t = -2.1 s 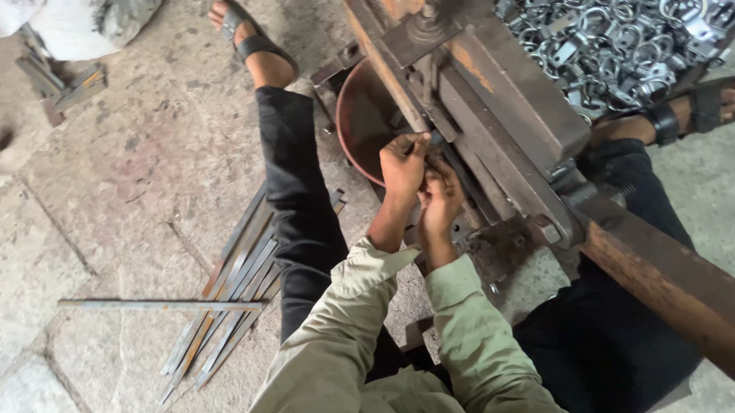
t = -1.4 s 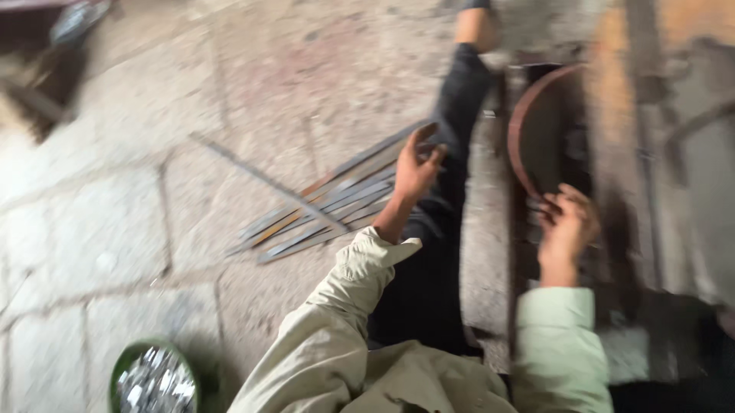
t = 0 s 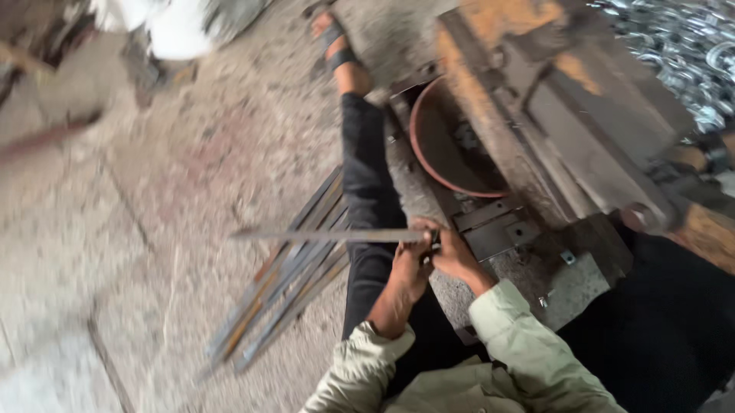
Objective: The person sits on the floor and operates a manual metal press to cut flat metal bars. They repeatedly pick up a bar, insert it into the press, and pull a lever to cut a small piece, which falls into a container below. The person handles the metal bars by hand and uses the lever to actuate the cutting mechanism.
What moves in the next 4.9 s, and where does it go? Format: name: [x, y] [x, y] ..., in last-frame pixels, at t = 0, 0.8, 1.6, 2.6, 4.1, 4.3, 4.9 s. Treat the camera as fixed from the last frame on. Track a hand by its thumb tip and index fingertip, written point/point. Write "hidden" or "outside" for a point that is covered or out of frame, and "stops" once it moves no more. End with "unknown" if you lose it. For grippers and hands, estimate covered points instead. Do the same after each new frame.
long flat grey metal bar: [331, 235] [370, 241] [384, 118] [393, 120] [372, 93] [374, 92] [366, 87]
left hand: [426, 236]/[424, 230] [359, 252]/[374, 237] [405, 141]/[387, 131] [393, 132]/[385, 122] [394, 115]/[382, 108] stops
right hand: [429, 249]/[417, 222] [450, 229]/[441, 224] [513, 187]/[510, 180] [513, 159]/[507, 164] [490, 142]/[487, 144] [490, 138]/[487, 140] [492, 136]/[489, 140]

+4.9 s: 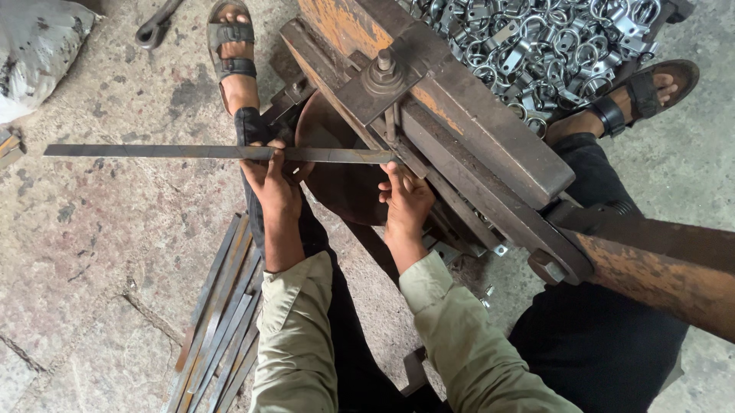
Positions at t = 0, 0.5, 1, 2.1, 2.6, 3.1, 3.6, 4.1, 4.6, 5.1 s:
long flat grey metal bar: [220, 151] [227, 153] [228, 151] [296, 217] [284, 277] [289, 306] [282, 315] [276, 304] [288, 290] [277, 181]
left hand: [279, 151]/[259, 145] [280, 151]/[262, 147] [280, 150]/[261, 143] [309, 220]/[306, 213] [313, 264]/[309, 241] [336, 267]/[332, 248] [338, 264]/[334, 244] [330, 256]/[331, 236] [341, 253]/[331, 234] [338, 184]/[333, 162]
right hand: [391, 163]/[390, 165] [390, 162]/[391, 165] [389, 160]/[389, 158] [371, 174]/[370, 180] [387, 176]/[388, 181] [399, 182]/[390, 167] [400, 177]/[391, 160] [398, 170]/[382, 165] [387, 176]/[381, 170] [391, 171]/[391, 169]

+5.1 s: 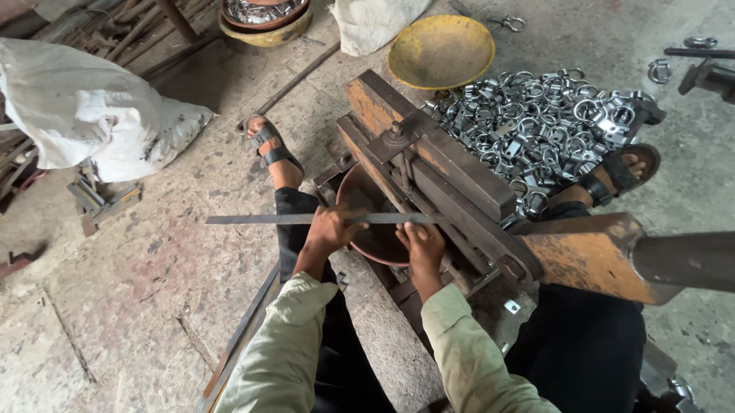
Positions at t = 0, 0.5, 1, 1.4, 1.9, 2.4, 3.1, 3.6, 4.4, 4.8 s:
long flat grey metal bar: [324, 219] [316, 201] [313, 197] [304, 190] [320, 241] [332, 292] [336, 298] [335, 295] [343, 261] [350, 215]
left hand: [367, 226]/[366, 211] [365, 209]/[363, 197] [365, 207]/[362, 193] [362, 203]/[361, 192] [356, 235]/[358, 219] [361, 282]/[362, 257] [376, 270]/[377, 245] [376, 267]/[376, 241] [372, 259]/[371, 237] [375, 226]/[374, 209]
right hand: [409, 223]/[409, 222] [405, 212]/[406, 213] [404, 208]/[405, 208] [403, 207]/[403, 205] [406, 216]/[408, 217] [424, 233]/[422, 232] [421, 226]/[419, 225] stops

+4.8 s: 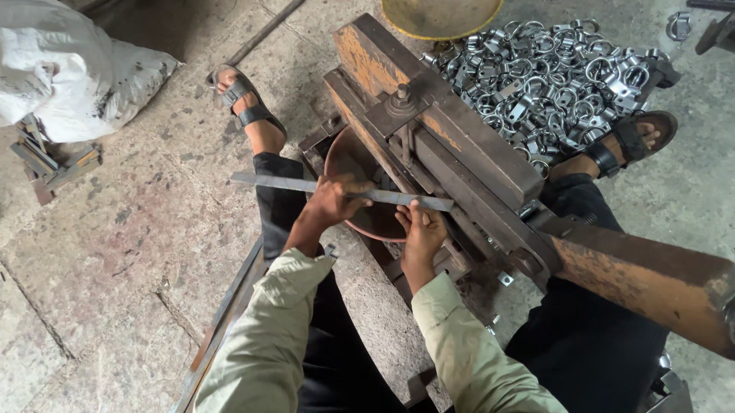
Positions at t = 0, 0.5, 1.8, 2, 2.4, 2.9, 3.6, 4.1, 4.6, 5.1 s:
long flat grey metal bar: [341, 190] [324, 173] [311, 165] [311, 168] [315, 170] [346, 240] [364, 263] [365, 269] [359, 261] [350, 256]
left hand: [369, 203]/[367, 184] [380, 188]/[376, 170] [380, 180]/[376, 162] [374, 182]/[377, 163] [358, 180]/[378, 165] [342, 251]/[340, 238] [366, 277]/[361, 254] [377, 272]/[368, 251] [371, 263]/[364, 245] [364, 256]/[358, 237]
right hand: [414, 203]/[413, 204] [408, 191]/[408, 188] [401, 181]/[402, 178] [397, 179]/[395, 181] [401, 177]/[394, 180] [405, 211]/[400, 215] [430, 215]/[419, 204] [427, 208]/[424, 198] [424, 204]/[418, 196] [422, 205]/[414, 198]

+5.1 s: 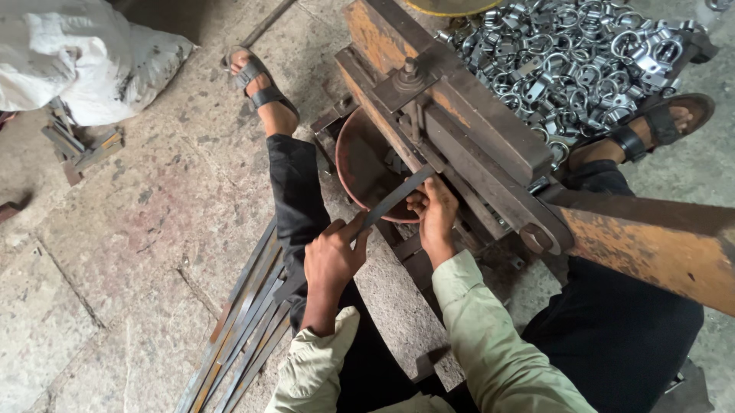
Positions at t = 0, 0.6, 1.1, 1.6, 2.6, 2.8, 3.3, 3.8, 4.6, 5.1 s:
long flat grey metal bar: [355, 232] [369, 216] [358, 173] [352, 154] [348, 150] [351, 166] [378, 222] [380, 226] [380, 219] [381, 218]
left hand: [369, 232]/[362, 212] [370, 232]/[364, 209] [371, 180]/[374, 163] [371, 163]/[374, 147] [368, 159]/[375, 146] [368, 172]/[375, 160] [359, 249]/[357, 224] [369, 248]/[369, 223] [381, 231]/[379, 207] [379, 232]/[379, 207]
right hand: [430, 181]/[422, 174] [426, 186]/[424, 185] [422, 178]/[423, 176] [421, 165]/[423, 163] [420, 159]/[418, 159] [419, 164]/[416, 166] [429, 183]/[425, 180] [436, 191]/[430, 182] [426, 186]/[432, 177] [427, 186]/[432, 178]

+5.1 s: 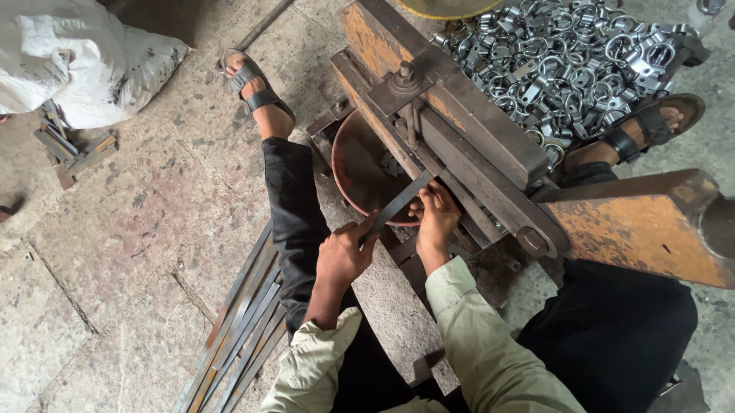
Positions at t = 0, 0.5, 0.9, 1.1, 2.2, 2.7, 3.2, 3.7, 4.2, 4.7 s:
long flat grey metal bar: [378, 223] [376, 221] [376, 217] [376, 217] [381, 208] [385, 177] [370, 161] [369, 157] stops
left hand: [376, 236]/[376, 211] [377, 234]/[377, 208] [375, 230]/[373, 205] [373, 229]/[372, 205] [370, 226]/[368, 207] [371, 189]/[371, 171] [382, 171]/[383, 154] [382, 170]/[381, 152] [382, 166]/[384, 148] [382, 162]/[387, 146]
right hand: [422, 190]/[428, 182] [422, 188]/[427, 179] [421, 188]/[426, 180] [420, 188]/[425, 180] [416, 190]/[422, 186] [419, 185]/[423, 181] [418, 171]/[418, 172] [418, 167]/[416, 168] stops

